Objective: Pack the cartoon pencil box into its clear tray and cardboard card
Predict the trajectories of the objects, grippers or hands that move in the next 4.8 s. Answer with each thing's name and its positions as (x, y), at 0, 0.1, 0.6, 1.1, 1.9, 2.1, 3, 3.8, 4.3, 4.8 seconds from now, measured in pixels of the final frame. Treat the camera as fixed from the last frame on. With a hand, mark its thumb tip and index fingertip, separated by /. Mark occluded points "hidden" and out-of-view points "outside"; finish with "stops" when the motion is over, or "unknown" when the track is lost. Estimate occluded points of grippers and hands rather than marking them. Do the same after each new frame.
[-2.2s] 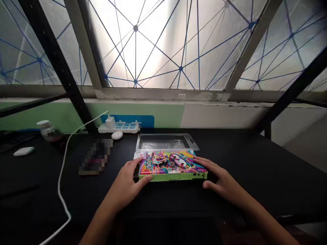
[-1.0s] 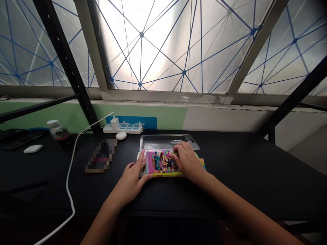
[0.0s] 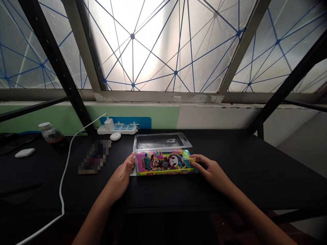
green cartoon pencil box: (165, 163) (165, 163) (163, 132) (160, 142) (153, 141) (148, 141) (153, 148) (154, 150) (157, 151) (161, 150)
clear plastic tray: (162, 142) (162, 142) (162, 142) (162, 142) (153, 138) (148, 138) (150, 145) (154, 146) (157, 147) (159, 143)
cartoon printed cardboard card: (133, 173) (133, 173) (133, 173) (133, 173) (169, 165) (168, 165) (187, 152) (199, 150) stops
left hand: (131, 159)/(137, 151) (134, 160)/(137, 151) (149, 139)/(140, 127) (150, 143)/(144, 137) (150, 138)/(146, 132) (144, 139)/(141, 133) (149, 145)/(149, 137) (150, 146)/(150, 138) (152, 146)/(152, 139) (157, 138)/(158, 135)
right hand: (193, 162)/(188, 156) (189, 166)/(187, 153) (183, 140)/(184, 127) (173, 148)/(174, 139) (164, 169)/(162, 161) (165, 158)/(167, 155) (182, 143)/(185, 145) (182, 143)/(183, 145) (181, 143)/(182, 144) (179, 143)/(181, 145)

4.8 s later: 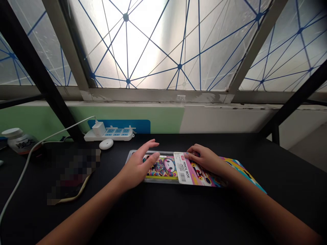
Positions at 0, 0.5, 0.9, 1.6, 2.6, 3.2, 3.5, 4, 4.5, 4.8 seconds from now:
green cartoon pencil box: (162, 168) (160, 169) (133, 168) hidden (154, 154) (163, 159) (165, 157) (163, 155) hidden hidden
clear plastic tray: (162, 169) (161, 169) (133, 173) hidden (155, 152) (163, 158) (165, 156) (164, 157) hidden hidden
cartoon printed cardboard card: (216, 169) (213, 172) (179, 169) (171, 167) (156, 161) (165, 174) (168, 171) (164, 149) (163, 158) (164, 158)
left hand: (158, 152)/(159, 145) (143, 142)/(147, 142) (135, 138)/(144, 140) (136, 152)/(138, 136) (125, 130)/(132, 146) (153, 172)/(155, 149) (150, 168)/(156, 146) (150, 158)/(151, 146) (157, 175)/(157, 155) (157, 172)/(151, 146)
right hand: (185, 154)/(187, 156) (187, 164)/(185, 153) (151, 161)/(155, 152) (180, 155)/(181, 154) (177, 157)/(183, 158) (172, 168)/(171, 161) (177, 164)/(175, 144) (176, 161)/(174, 150) (169, 175)/(162, 157) (168, 183)/(161, 156)

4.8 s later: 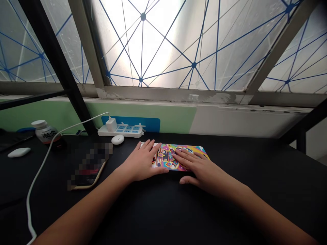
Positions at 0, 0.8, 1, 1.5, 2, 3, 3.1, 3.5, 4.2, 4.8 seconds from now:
green cartoon pencil box: hidden (160, 157) (161, 157) (162, 158) (173, 153) (173, 153) (173, 153) (173, 153) (169, 152) (166, 151)
clear plastic tray: hidden (160, 158) (161, 158) (162, 159) (171, 153) (169, 150) stops
cartoon printed cardboard card: (174, 157) (206, 161) (212, 162) (219, 165) (221, 170) (178, 183) (178, 182) (178, 183) (178, 188) (178, 188)
right hand: (179, 182)/(172, 155) (187, 178)/(178, 157) (190, 167)/(185, 148) (195, 170)/(179, 155) (225, 177)/(208, 160) (149, 195)/(144, 184) (149, 196)/(145, 185) (152, 180)/(151, 183) (179, 156)/(180, 146) (181, 151)/(184, 145)

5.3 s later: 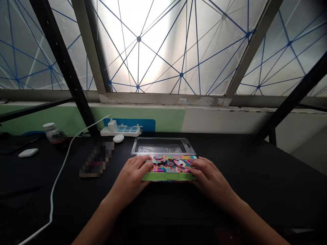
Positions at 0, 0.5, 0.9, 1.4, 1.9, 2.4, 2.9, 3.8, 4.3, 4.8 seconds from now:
green cartoon pencil box: (169, 168) (171, 172) (174, 175) (174, 171) (170, 168) (167, 168) (167, 168) (171, 168) (163, 139) (164, 144)
left hand: (149, 174)/(154, 166) (147, 181)/(142, 156) (148, 186)/(141, 154) (148, 174)/(147, 163) (146, 171)/(146, 158) (146, 175)/(143, 152) (143, 169)/(144, 158) (145, 172)/(141, 155) (148, 141)/(145, 131) (154, 143)/(148, 139)
right hand: (192, 175)/(188, 171) (192, 181)/(187, 165) (197, 152)/(195, 149) (196, 167)/(195, 157) (181, 160)/(182, 158) (164, 156)/(167, 157) (183, 194)/(179, 179) (193, 181)/(193, 157) (179, 140)/(178, 129) (173, 148)/(173, 138)

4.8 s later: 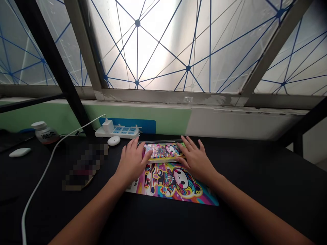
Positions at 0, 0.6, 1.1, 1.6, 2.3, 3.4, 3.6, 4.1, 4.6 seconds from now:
green cartoon pencil box: (164, 152) (160, 149) (154, 150) (154, 153) (153, 154) (151, 153) (152, 153) (158, 159) (163, 165)
clear plastic tray: (165, 143) (161, 150) (155, 150) (155, 153) (154, 153) (152, 153) (153, 153) (157, 160) (161, 164)
cartoon printed cardboard card: (171, 182) (168, 179) (162, 185) (196, 191) (205, 168) (208, 149) (207, 149) (203, 161) (208, 164)
left hand: (151, 150)/(146, 143) (164, 147)/(164, 140) (157, 147)/(156, 139) (157, 151)/(158, 143) (157, 152)/(157, 143) (157, 152)/(159, 144) (157, 152)/(159, 144) (167, 158)/(168, 148) (174, 148)/(177, 148)
right hand: (175, 156)/(175, 144) (164, 186)/(165, 165) (171, 169)/(177, 170) (195, 169)/(199, 168) (201, 152)/(203, 156) (199, 156)/(182, 148) (197, 154)/(182, 147) (191, 169)/(174, 153) (178, 178)/(175, 155)

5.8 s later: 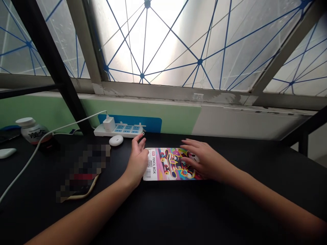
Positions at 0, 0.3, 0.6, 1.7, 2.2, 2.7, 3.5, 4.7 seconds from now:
green cartoon pencil box: hidden hidden hidden (182, 164) (186, 166) (191, 164) hidden (165, 165)
clear plastic tray: hidden hidden hidden (183, 163) (187, 165) (192, 164) hidden (165, 165)
cartoon printed cardboard card: (182, 164) (185, 164) (184, 167) (185, 177) (190, 182) (191, 148) (180, 164) (213, 166)
left hand: (147, 148)/(143, 135) (148, 146)/(139, 135) (151, 145)/(143, 137) (162, 154)/(163, 152) (168, 169)/(165, 150) (173, 175)/(175, 151) (166, 177)/(169, 166) (174, 181)/(166, 151)
right hand: (183, 159)/(180, 150) (209, 152)/(204, 148) (204, 158)/(205, 155) (214, 182)/(200, 167) (207, 171)/(202, 150) (213, 174)/(208, 144) (199, 179)/(189, 165) (206, 192)/(192, 167)

